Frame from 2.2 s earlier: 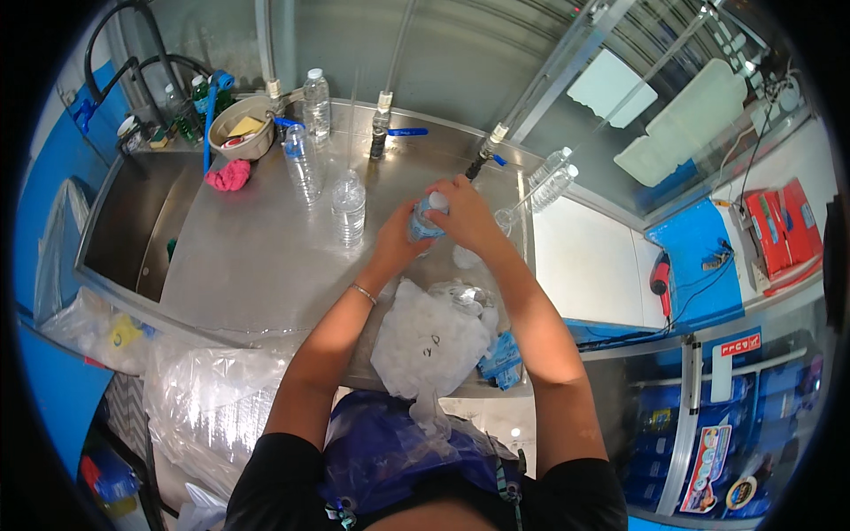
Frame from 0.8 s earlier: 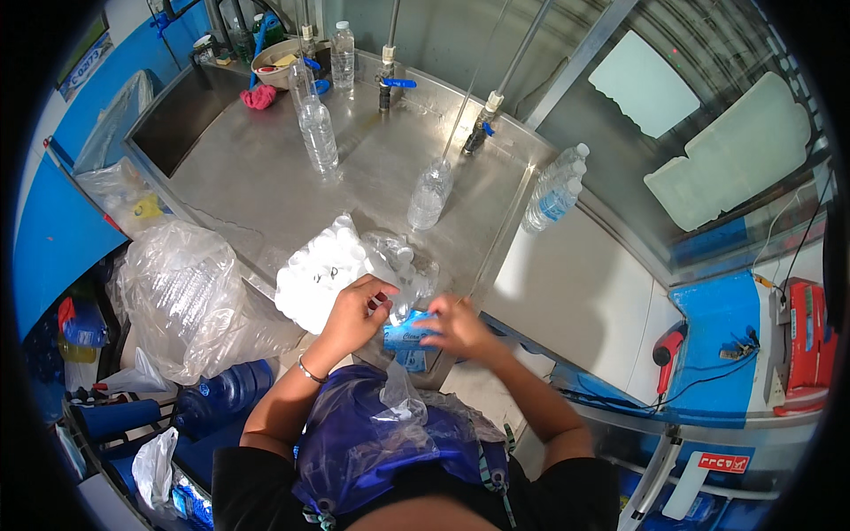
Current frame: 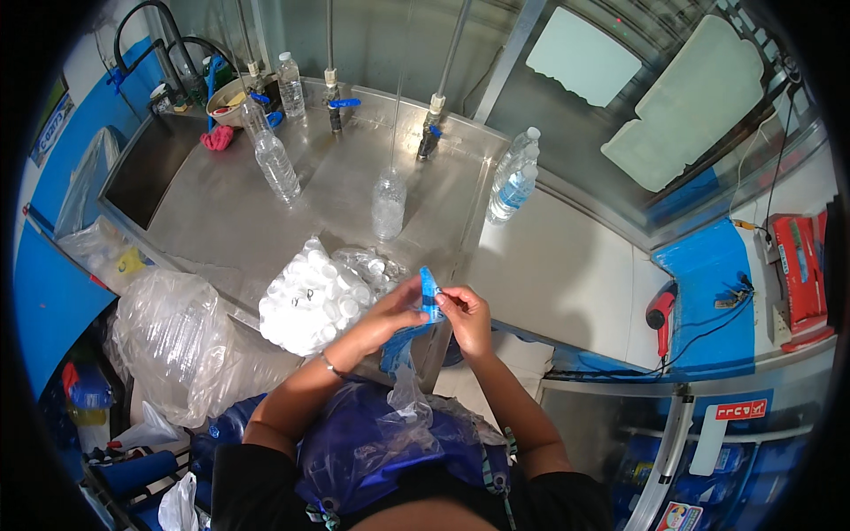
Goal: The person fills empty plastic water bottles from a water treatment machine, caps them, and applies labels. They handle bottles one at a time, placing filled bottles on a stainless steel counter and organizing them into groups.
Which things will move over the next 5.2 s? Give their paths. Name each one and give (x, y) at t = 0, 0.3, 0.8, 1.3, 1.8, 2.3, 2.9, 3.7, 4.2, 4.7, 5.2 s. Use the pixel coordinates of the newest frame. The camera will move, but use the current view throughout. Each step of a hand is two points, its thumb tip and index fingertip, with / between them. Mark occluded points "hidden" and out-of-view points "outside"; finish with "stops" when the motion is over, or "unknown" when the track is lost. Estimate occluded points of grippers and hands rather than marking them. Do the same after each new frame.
clear water bottle with blue label: (510, 195) (510, 195) (510, 195) (510, 195) (510, 195) (510, 195) (520, 191) (539, 168) stops
clear water bottle: (517, 170) (517, 170) (517, 170) (519, 160) (527, 156) (535, 161) (540, 163) (560, 179) stops
clear plastic bottle: (276, 167) (276, 167) (276, 167) (276, 167) (276, 167) (276, 167) (276, 167) (276, 167) (276, 167) (286, 152) (279, 193)
blue label sleeve: (429, 295) (444, 271) (534, 151) (519, 160) (526, 160) (535, 161) (541, 163) (562, 177) stops
left hand: (415, 302)/(423, 284) (449, 268)/(451, 270) (500, 174)/(497, 161) (519, 172)/(518, 138) (521, 172)/(522, 141) (515, 165)/(516, 146) (512, 222)/(497, 201) (530, 227)/(533, 213) (279, 193)/(244, 169) (302, 178)/(279, 154) (294, 216)/(280, 182)
right hand: (435, 299)/(439, 291) (455, 269)/(460, 264) (542, 156)/(546, 149) (525, 160)/(523, 145) (538, 150)/(534, 135) (550, 148)/(545, 141) (551, 154)/(550, 144) (571, 166)/(574, 152) (384, 280)/(375, 272) (396, 283)/(393, 268) (341, 219)/(345, 216)

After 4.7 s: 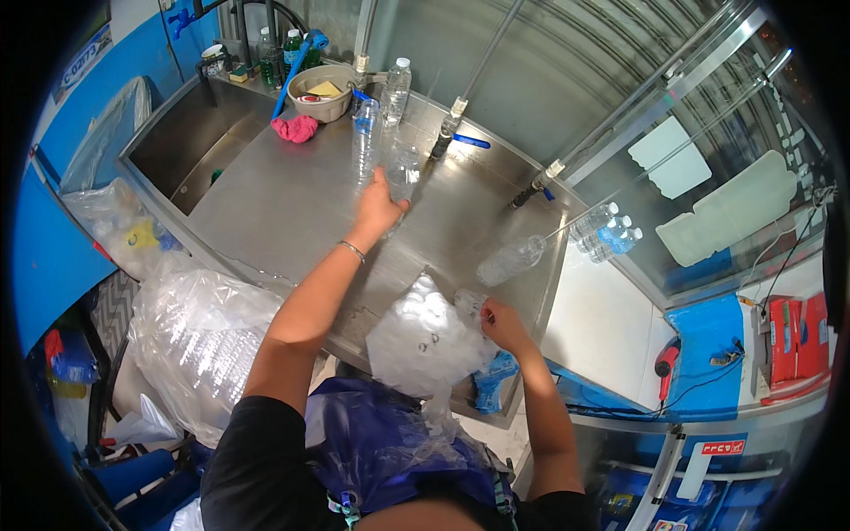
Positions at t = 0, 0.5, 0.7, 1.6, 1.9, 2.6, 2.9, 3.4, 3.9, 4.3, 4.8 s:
clear plastic bottle: (401, 175) (395, 221) (395, 245) (376, 237) (388, 245) (330, 230) (330, 230) (330, 230) (330, 230) (334, 225) (436, 228)
clear plastic bottle: (365, 139) (365, 139) (365, 139) (391, 186) (393, 185) (409, 222) (434, 206) (402, 197) (396, 188) stops
clear plastic bottle: hidden hidden hidden hidden hidden hidden hidden hidden hidden (371, 280) (386, 250)
white bottle cap: hidden hidden (388, 195) (396, 218) (399, 226) (330, 200) (330, 200) (330, 200) (330, 200) (333, 191) (478, 159)
left hand: (405, 203)/(381, 170) (401, 246)/(387, 205) (396, 267)/(389, 221) (395, 216)/(387, 175) (385, 265)/(392, 214) (323, 257)/(308, 227) (243, 352)/(239, 342) (251, 368)/(235, 339) (234, 392)/(225, 362) (368, 339)/(368, 304) (428, 285)/(403, 229)
right hand: (482, 324)/(482, 309) (464, 265)/(464, 261) (393, 190)/(386, 188) (394, 242)/(384, 219) (397, 214)/(406, 183) (414, 165)/(413, 163) (423, 193)/(400, 209) (395, 189)/(413, 160) (378, 213)/(391, 173) (325, 203)/(321, 183) (467, 172)/(480, 145)

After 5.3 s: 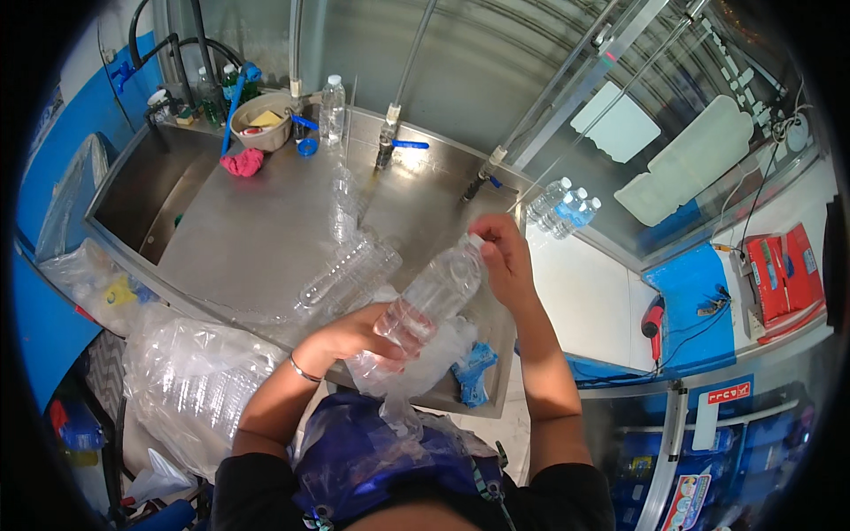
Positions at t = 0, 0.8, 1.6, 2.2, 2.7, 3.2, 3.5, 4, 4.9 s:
clear plastic bottle: (428, 300) (441, 293) (418, 190) stops
clear plastic bottle: (467, 251) (467, 251) (467, 251) (439, 280) (438, 284) (437, 281) (438, 277) (437, 283) (403, 240)
clear plastic bottle: (364, 276) (364, 276) (364, 276) (364, 276) (393, 255) (437, 234) (471, 249) (476, 240) (507, 275)
white bottle cap: (475, 242) hidden (427, 161) stops
white bottle cap: hidden hidden (498, 286) (463, 256) hidden hidden hidden (448, 273) (411, 221)
left hand: (403, 350)/(423, 322) (409, 329)/(404, 277) (427, 239)/(409, 223) (419, 302)/(422, 262) (369, 297)/(391, 273) (431, 228)/(429, 239) (457, 245)/(455, 250) (426, 308)/(438, 263) (414, 267)/(393, 229)
right hand: (479, 236)/(465, 234) (490, 260)/(483, 266) (497, 285)/(495, 279) (468, 252)/(457, 243) (458, 277)/(453, 252) (443, 283)/(453, 254) (429, 286)/(432, 259) (471, 247)/(496, 219) (502, 259)/(480, 258)

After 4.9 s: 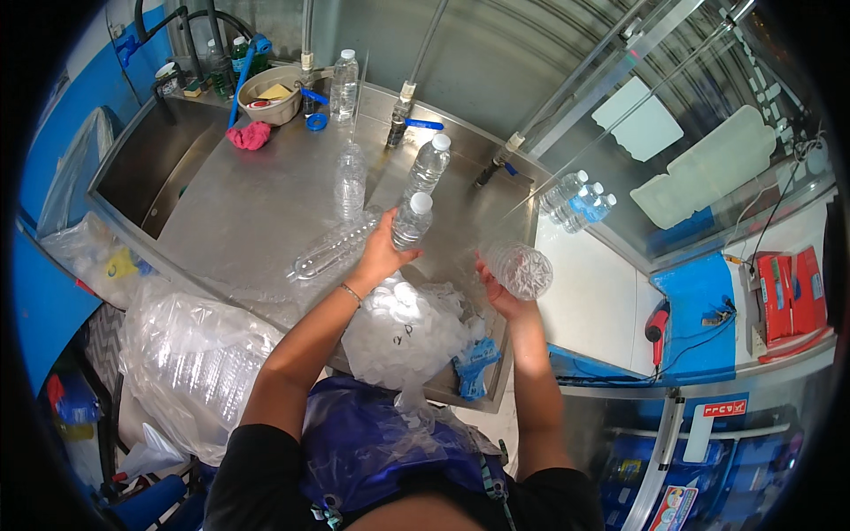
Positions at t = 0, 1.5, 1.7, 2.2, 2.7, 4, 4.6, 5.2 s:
clear plastic bottle: (410, 223) (437, 341) (434, 340) (458, 243) (427, 232) (438, 215) (435, 224) (429, 231)
clear plastic bottle: (517, 268) (470, 244) stops
blue label sleeve: hidden hidden hidden hidden (487, 342) (441, 215) (437, 226) (432, 222)
blue label sleeve: hidden hidden hidden hidden hidden hidden (470, 358) (459, 299)
white bottle cap: (420, 203) (520, 299) (506, 271) (482, 224) (441, 206) hidden (449, 206) (450, 207)
left hand: (420, 252)/(401, 211) (431, 360)/(461, 348) (442, 366)/(467, 345) (451, 277)/(439, 225) (422, 289)/(410, 261) (454, 232)/(443, 179) (442, 249)/(428, 205) (465, 313)/(474, 285)
right hand: (512, 250)/(489, 247) (521, 294)/(512, 287) (520, 290)/(509, 284) (495, 326)/(494, 319) (496, 341)/(496, 334) (452, 213)/(445, 209) (474, 360)/(473, 347) (469, 305)/(479, 294)

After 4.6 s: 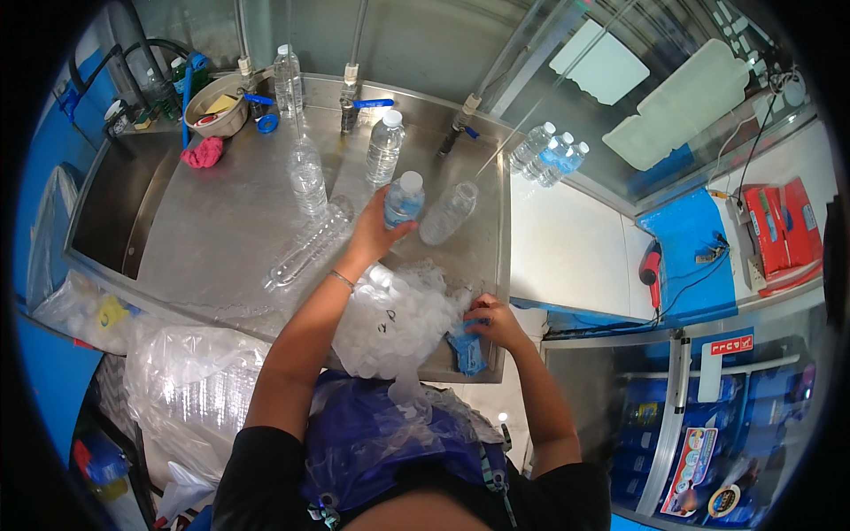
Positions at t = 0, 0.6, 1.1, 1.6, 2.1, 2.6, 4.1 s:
clear plastic bottle: (384, 150) (384, 150) (384, 150) (392, 140) (388, 149) (485, 219) (578, 169)
clear plastic bottle: (402, 203) (397, 212) (397, 212) (397, 212) (397, 212) (496, 267) (591, 178)
blue label sleeve: (402, 206) (396, 202) (396, 202) (396, 202) (396, 202) (528, 258) (598, 177)
blue label sleeve: (464, 332) (437, 277) (388, 179) (381, 139) (381, 149) (514, 212) (595, 169)
blue label sleeve: hidden hidden (361, 194) (366, 173) (370, 156) (338, 257) (531, 179)
white bottle cap: (393, 118) (393, 118) (393, 118) (397, 120) (397, 124) (564, 203) (600, 159)
white bottle cap: (412, 182) (612, 168) stops
left hand: (414, 227)/(392, 184) (446, 290)/(452, 259) (383, 202)/(362, 190) (401, 157)/(383, 121) (379, 169)/(364, 137) (359, 253)/(361, 243) (553, 193)/(540, 188)
right hand: (469, 332)/(465, 320) (451, 280)/(459, 267) (408, 183)/(412, 178) (400, 157)/(402, 127) (383, 135)/(405, 122) (534, 214)/(550, 189) (552, 174)/(551, 174)

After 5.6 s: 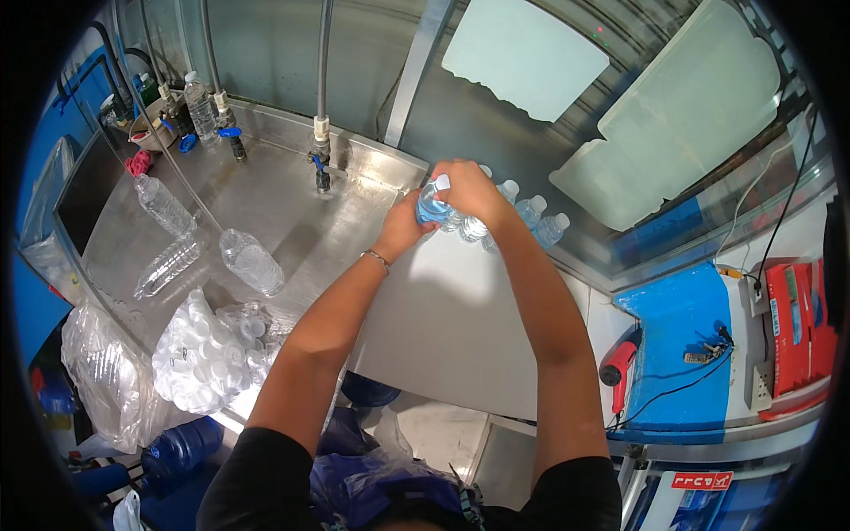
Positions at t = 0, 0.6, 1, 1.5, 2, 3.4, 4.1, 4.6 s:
clear water bottle: (432, 206) (434, 184) stops
clear plastic bottle: (165, 206) (165, 206) (165, 206) (165, 206) (165, 206) (155, 230) (134, 236) (134, 236)
clear plastic bottle: (167, 267) (167, 267) (167, 267) (167, 267) (167, 267) (167, 267) (178, 214) (190, 175)
blue label sleeve: (432, 207) (438, 178) stops
white bottle cap: hidden hidden hidden hidden hidden (205, 199) (129, 200) (154, 207)
left hand: (437, 231)/(423, 191) (290, 377)/(305, 361) (161, 237)/(152, 218) (234, 458)/(261, 462) (285, 489)/(309, 489) (161, 257)/(150, 231) (184, 214)/(179, 197) (192, 182)/(180, 167)
right hand: (437, 197)/(439, 178) (425, 188)/(422, 163) (260, 312)/(255, 308) (283, 336)/(280, 317) (279, 332)/(279, 325) (200, 200)/(204, 190) (132, 207)/(127, 191) (159, 205)/(162, 191)

